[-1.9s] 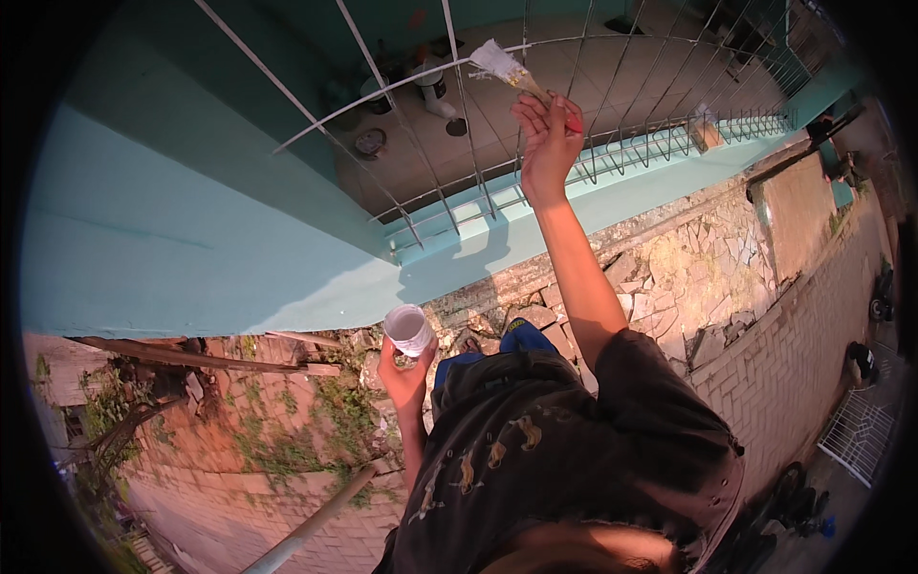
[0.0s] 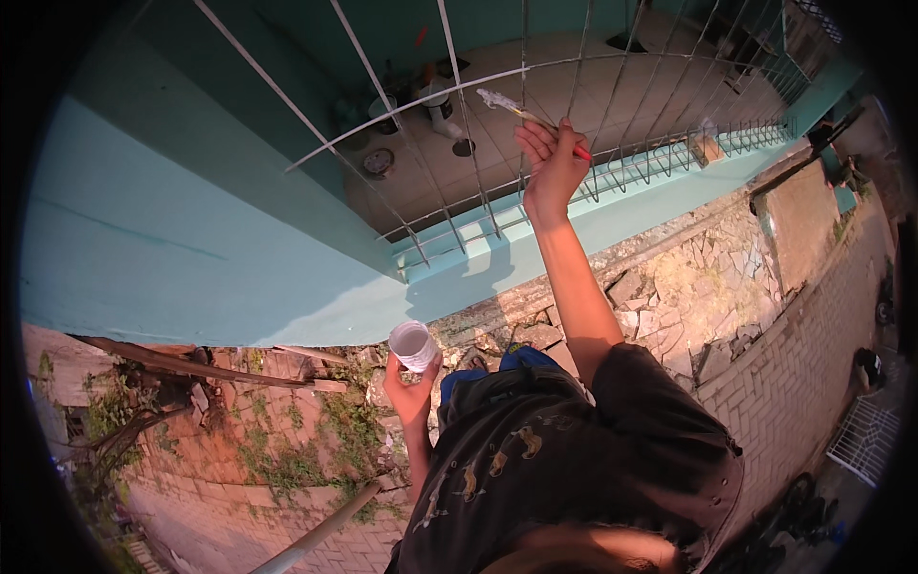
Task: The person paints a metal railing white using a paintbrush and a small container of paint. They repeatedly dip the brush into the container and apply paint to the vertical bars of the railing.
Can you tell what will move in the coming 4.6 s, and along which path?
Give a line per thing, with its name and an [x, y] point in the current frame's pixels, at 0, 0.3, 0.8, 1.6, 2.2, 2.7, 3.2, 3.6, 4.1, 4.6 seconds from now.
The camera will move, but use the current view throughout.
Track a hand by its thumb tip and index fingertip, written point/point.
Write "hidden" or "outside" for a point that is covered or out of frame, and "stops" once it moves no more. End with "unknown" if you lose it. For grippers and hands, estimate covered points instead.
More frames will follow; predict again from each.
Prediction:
paintbrush with red-tipped handle: [531, 121] [558, 107] [561, 99] [569, 107] [559, 105] [569, 110] [567, 115] outside hidden hidden
small plastic paint cup: [413, 346] [412, 347] [414, 344] [416, 341] [417, 343] [425, 335] [425, 335] [420, 334] [400, 342] [393, 340]
left hand: [437, 356]/[413, 339] [435, 357]/[413, 341] [437, 356]/[414, 338] [438, 354]/[415, 336] [440, 355]/[417, 339] [447, 348]/[420, 330] [445, 349]/[419, 332] [440, 348]/[413, 331] [423, 355]/[396, 339] [415, 353]/[388, 336]
right hand: [565, 116]/[556, 123] [595, 109]/[584, 122] [600, 103]/[588, 113] [596, 128]/[587, 123] [593, 125]/[584, 121] [600, 122]/[593, 124] [599, 130]/[592, 133] outside unknown

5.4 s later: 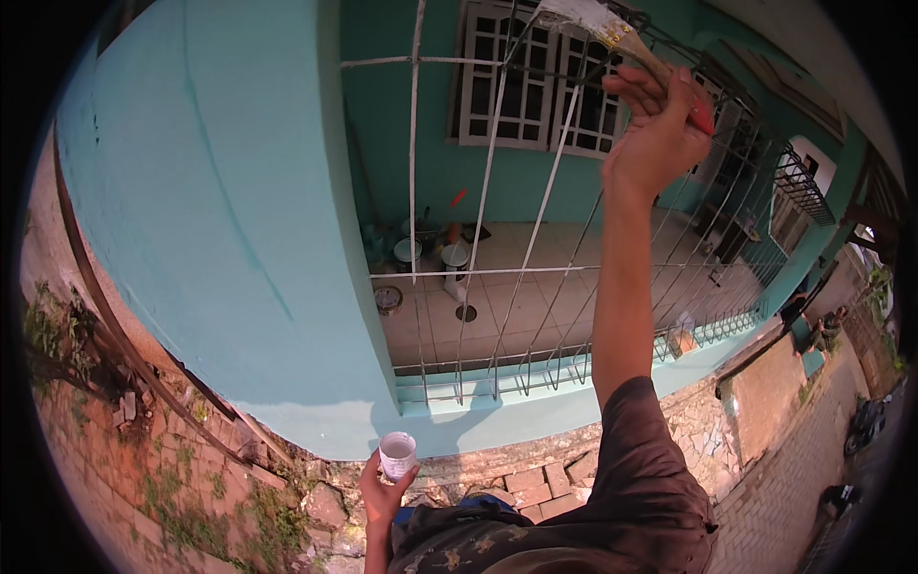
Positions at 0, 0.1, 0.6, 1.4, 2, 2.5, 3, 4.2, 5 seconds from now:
paintbrush with red-tipped handle: [634, 49] [641, 47] [611, 63] [592, 86] [548, 103] [576, 75] [607, 93] [520, 124] [544, 107]
right hand: [684, 73]/[667, 69] [681, 74]/[664, 68] [626, 92]/[629, 72] [570, 109]/[588, 92] [515, 133]/[540, 113] [531, 108]/[560, 85] [609, 117]/[613, 99] [508, 147]/[520, 128] [538, 135]/[551, 117]

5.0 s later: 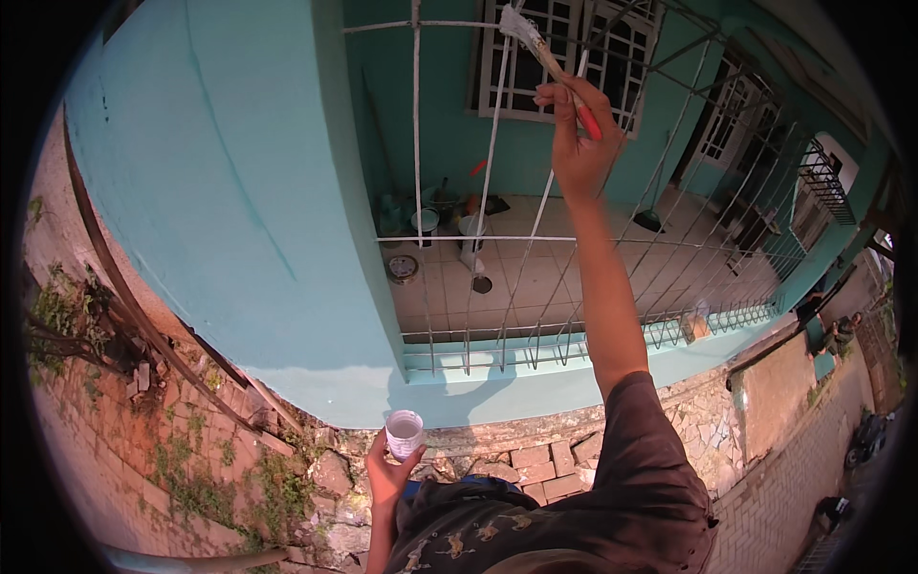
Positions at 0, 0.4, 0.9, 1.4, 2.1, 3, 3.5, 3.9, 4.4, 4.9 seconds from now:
paintbrush with red-tipped handle: [552, 69] [521, 84] [547, 76] [520, 89] [573, 46] outside [545, 1] [588, 1] outside [569, 18]
right hand: [546, 97]/[559, 79] [517, 107]/[527, 91] [540, 101]/[547, 85] [516, 113]/[525, 98] [558, 75]/[574, 59] outside [574, 14]/[569, 11] [602, 15]/[598, 10] [590, 15]/[590, 14] [570, 30]/[581, 22]

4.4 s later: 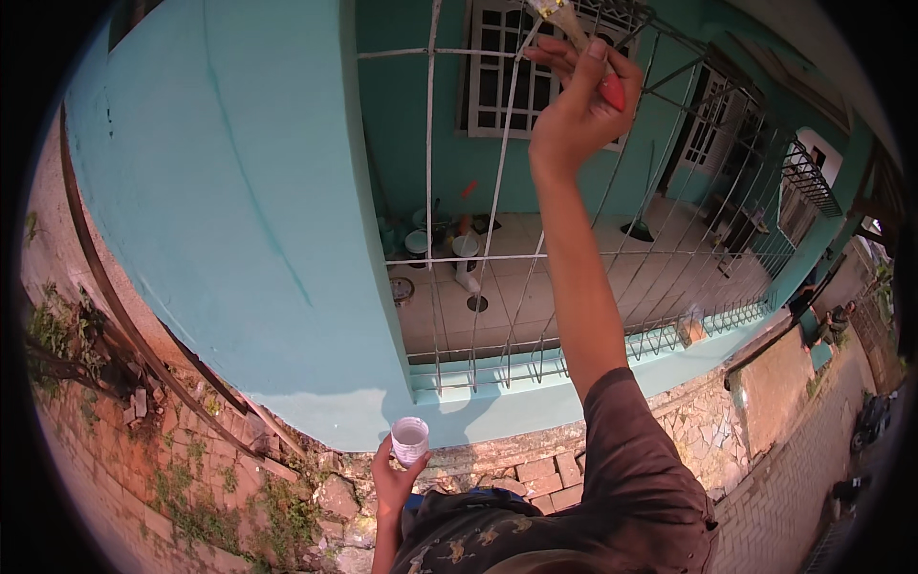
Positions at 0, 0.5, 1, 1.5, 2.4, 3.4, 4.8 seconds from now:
paintbrush with red-tipped handle: [574, 33] [579, 52] [540, 50] [530, 40] [514, 62] [585, 8] [578, 17]
right hand: [598, 49]/[594, 46] [580, 64]/[589, 55] [513, 85]/[519, 56] [513, 84]/[519, 50] [498, 90]/[505, 55] [598, 4]/outside [599, 13]/[576, 1]

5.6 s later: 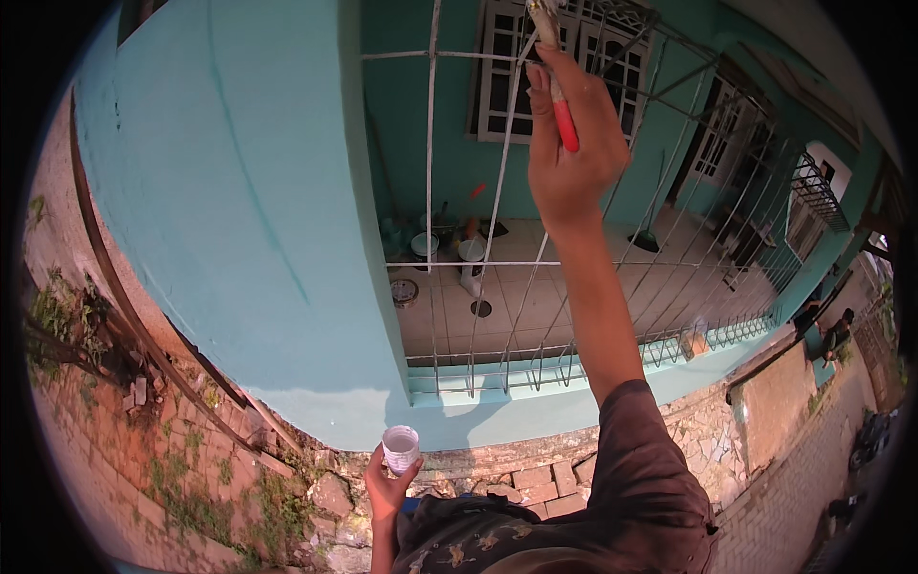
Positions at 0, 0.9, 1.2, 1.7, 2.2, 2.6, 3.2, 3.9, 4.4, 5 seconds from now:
paintbrush with red-tipped handle: [551, 55] [632, 38] [521, 51] [590, 39] [568, 32] [530, 37] [707, 94] [695, 102] stops
right hand: [519, 76]/[536, 45] [601, 41]/[609, 19] [507, 73]/[513, 47] [567, 39]/[580, 14] [534, 42]/[548, 15] [513, 50]/[519, 24] [722, 114]/[712, 93] [696, 113]/[696, 92] [679, 115]/[683, 97] [656, 112]/[674, 97]

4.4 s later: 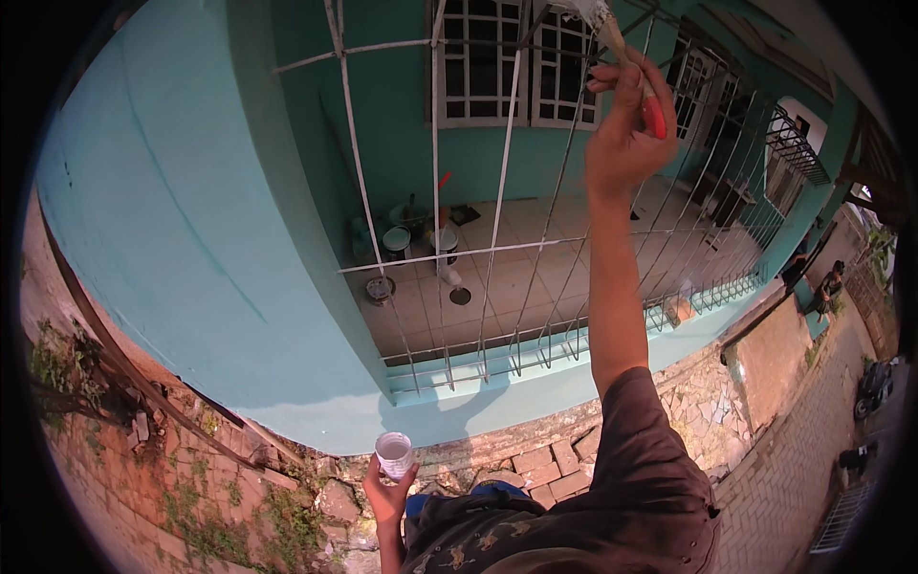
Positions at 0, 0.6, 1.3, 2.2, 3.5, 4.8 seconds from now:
paintbrush with red-tipped handle: [622, 55] [624, 47] [537, 78] [591, 70] [573, 82] [586, 96]
right hand: [610, 70]/[615, 50] [584, 71]/[602, 50] [533, 100]/[540, 72] [579, 88]/[587, 67] [567, 106]/[576, 86] [566, 111]/[576, 91]

